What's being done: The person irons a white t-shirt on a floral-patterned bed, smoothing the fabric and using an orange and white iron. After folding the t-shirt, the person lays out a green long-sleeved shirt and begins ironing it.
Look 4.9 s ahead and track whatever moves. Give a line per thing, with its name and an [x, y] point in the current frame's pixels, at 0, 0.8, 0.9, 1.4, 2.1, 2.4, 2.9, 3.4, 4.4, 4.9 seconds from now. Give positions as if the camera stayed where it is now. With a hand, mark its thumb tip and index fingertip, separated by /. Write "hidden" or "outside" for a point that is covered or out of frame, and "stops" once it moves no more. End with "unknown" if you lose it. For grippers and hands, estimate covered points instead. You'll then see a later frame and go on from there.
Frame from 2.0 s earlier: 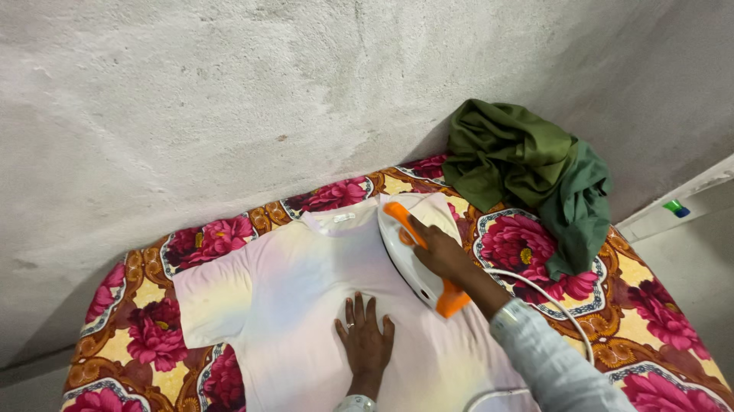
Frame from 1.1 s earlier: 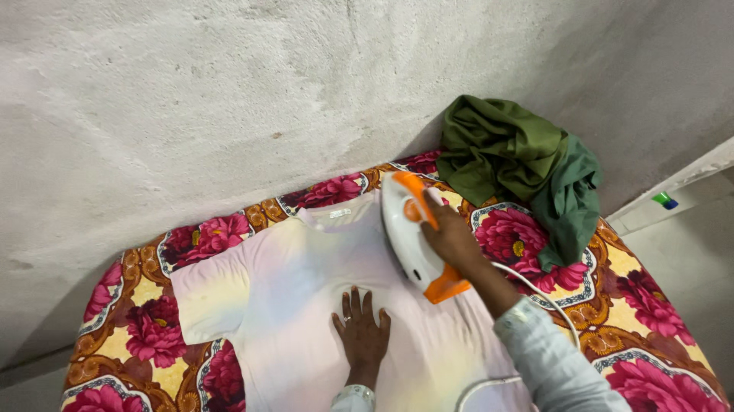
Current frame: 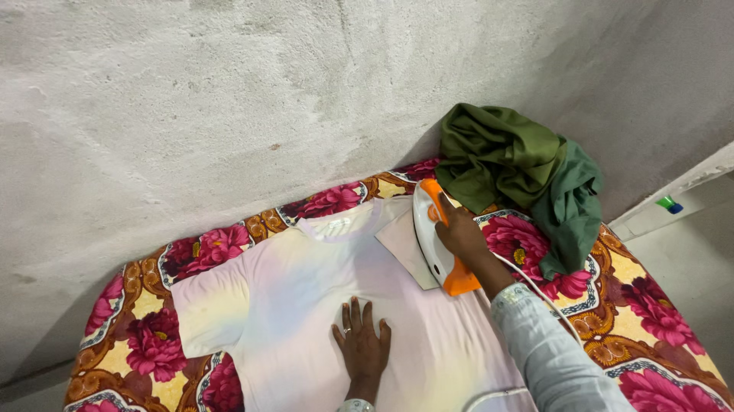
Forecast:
orange and white iron: [442, 238] [441, 230] [439, 223] [441, 268] [429, 272] [420, 256] [417, 258] [415, 259] [411, 269] [421, 266]
right hand: [438, 224]/[442, 192] [439, 217]/[444, 185] [435, 208]/[440, 176] [439, 255]/[441, 218] [426, 264]/[425, 228] [415, 245]/[413, 210] [412, 249]/[408, 213] [410, 248]/[407, 212] [407, 262]/[403, 226] [411, 259]/[412, 218]

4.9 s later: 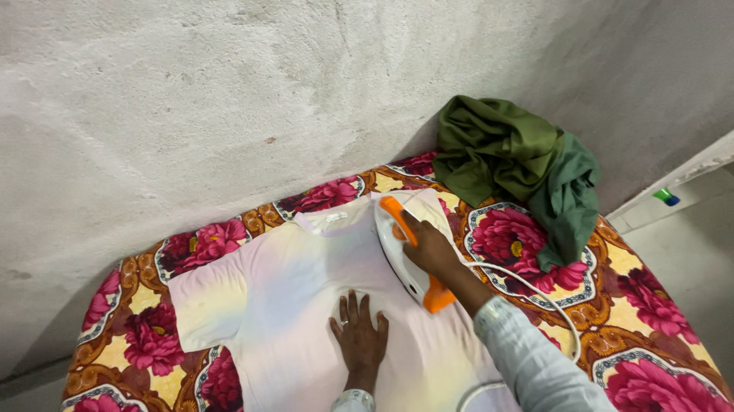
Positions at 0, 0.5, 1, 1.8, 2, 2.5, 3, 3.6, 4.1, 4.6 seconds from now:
orange and white iron: [413, 254] [489, 277] [548, 319] [552, 317] stops
left hand: [379, 313]/[364, 296] [379, 313]/[364, 296] [377, 312]/[363, 294] [201, 351]/[184, 357] [193, 349]/[181, 353] [195, 343]/[192, 351] [191, 343]/[186, 346] [254, 332]/[250, 324] [309, 340]/[299, 332] [281, 359]/[258, 338]
right hand: [405, 248]/[405, 208] [513, 284]/[520, 245] [576, 330]/[568, 313] [522, 287]/[533, 279] [386, 283]/[388, 267] [214, 285]/[208, 271] [199, 289]/[191, 278] [269, 241]/[268, 245] [323, 268]/[320, 258] [258, 248]/[272, 246]

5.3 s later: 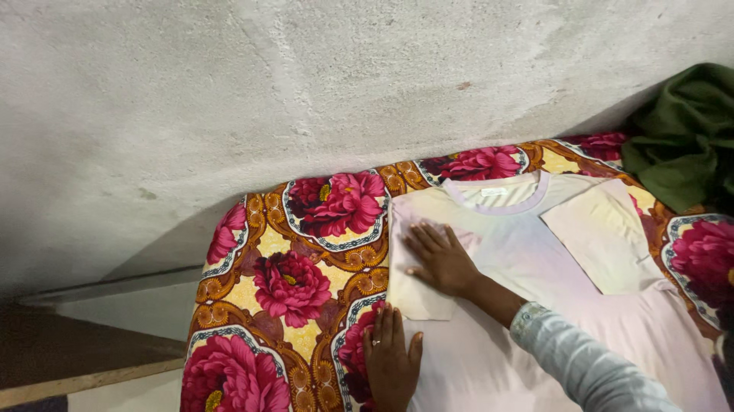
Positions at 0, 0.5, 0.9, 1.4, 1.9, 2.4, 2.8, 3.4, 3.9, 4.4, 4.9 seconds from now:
orange and white iron: outside outside outside outside outside outside outside outside outside [610, 324] [454, 295]
left hand: [418, 334]/[393, 310] [416, 334]/[394, 311] [461, 341]/[442, 304] [480, 342]/[456, 303] [473, 334]/[446, 299] [443, 316]/[415, 285] [431, 311]/[404, 284] [434, 338]/[408, 310] stops
right hand: [410, 271]/[407, 235] [437, 232]/[449, 201] [404, 253]/[401, 221] [408, 242]/[398, 223] [407, 242]/[395, 221] [399, 251]/[388, 219] [471, 228]/[487, 199] outside outside [635, 324]/[643, 277] [456, 294]/[454, 250]

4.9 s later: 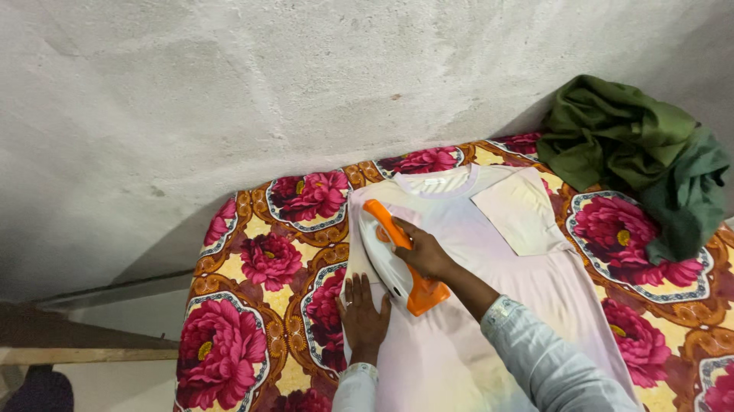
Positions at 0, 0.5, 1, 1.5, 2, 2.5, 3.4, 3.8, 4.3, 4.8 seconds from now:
orange and white iron: [399, 257] [389, 240] [389, 236] [393, 236] [398, 233] [394, 222] [396, 211] [399, 233] [388, 250] [389, 246]
left hand: [386, 295]/[363, 274] [384, 295]/[363, 275] [384, 294]/[363, 275] [384, 294]/[363, 275] [385, 294]/[364, 275] [384, 294]/[363, 276] [384, 296]/[363, 276] [384, 294]/[352, 275] [368, 301]/[358, 277] [369, 299]/[360, 278]
right hand: [397, 253]/[397, 221] [389, 238]/[384, 210] [392, 234]/[384, 206] [393, 233]/[388, 204] [397, 229]/[392, 201] [408, 223]/[389, 189] [408, 213]/[391, 178] [412, 238]/[396, 201] [404, 252]/[382, 219] [404, 248]/[381, 216]

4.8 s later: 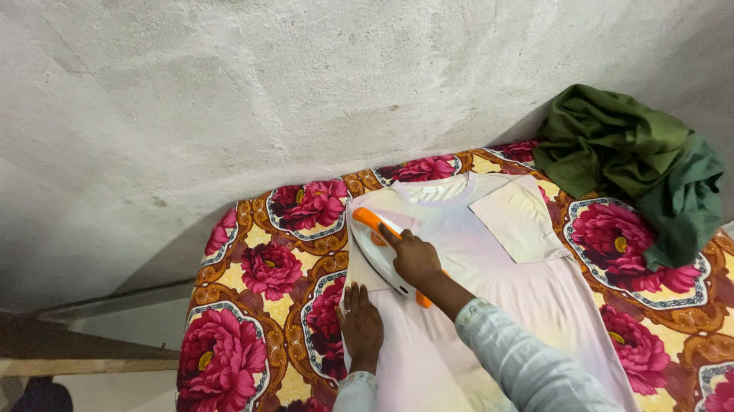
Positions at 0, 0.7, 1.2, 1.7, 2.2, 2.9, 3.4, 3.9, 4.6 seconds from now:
orange and white iron: [389, 255] [399, 262] [416, 263] [439, 271] [527, 326] [584, 361] [618, 397] outside outside
left hand: [369, 308]/[361, 287] [368, 308]/[360, 288] [370, 307]/[361, 288] [368, 305]/[359, 287] [366, 302]/[358, 284] [489, 380]/[480, 344] outside outside outside
right hand: [403, 257]/[381, 225] [413, 266]/[395, 230] [432, 271]/[415, 231] [458, 278]/[443, 236] [540, 340]/[540, 290] [600, 379]/[604, 327] outside/[637, 357] outside/[695, 382] outside

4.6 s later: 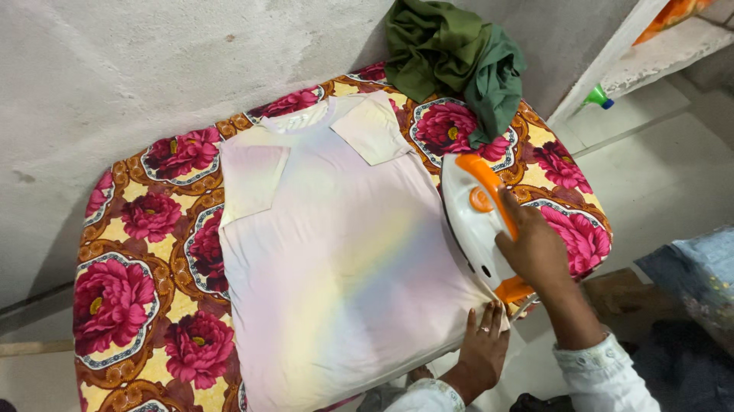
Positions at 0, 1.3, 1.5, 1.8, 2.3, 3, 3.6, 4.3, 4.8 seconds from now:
orange and white iron: [485, 229] [412, 243] [413, 265] [415, 277] [418, 285] [455, 314] [463, 316] [429, 323] [279, 362]
left hand: [499, 352]/[503, 320] [356, 300]/[335, 277] [356, 300]/[335, 278] [354, 299]/[333, 277] [352, 302]/[332, 280] [347, 315]/[331, 290] [345, 320]/[331, 295] [310, 350]/[300, 329] [279, 365]/[265, 345]
right hand: [500, 240]/[506, 190] [417, 255]/[416, 214] [416, 271]/[418, 233] [420, 286]/[421, 248] [428, 292]/[427, 254] [463, 325]/[476, 284] [471, 332]/[487, 293] [437, 350]/[454, 314] [292, 367]/[283, 331]

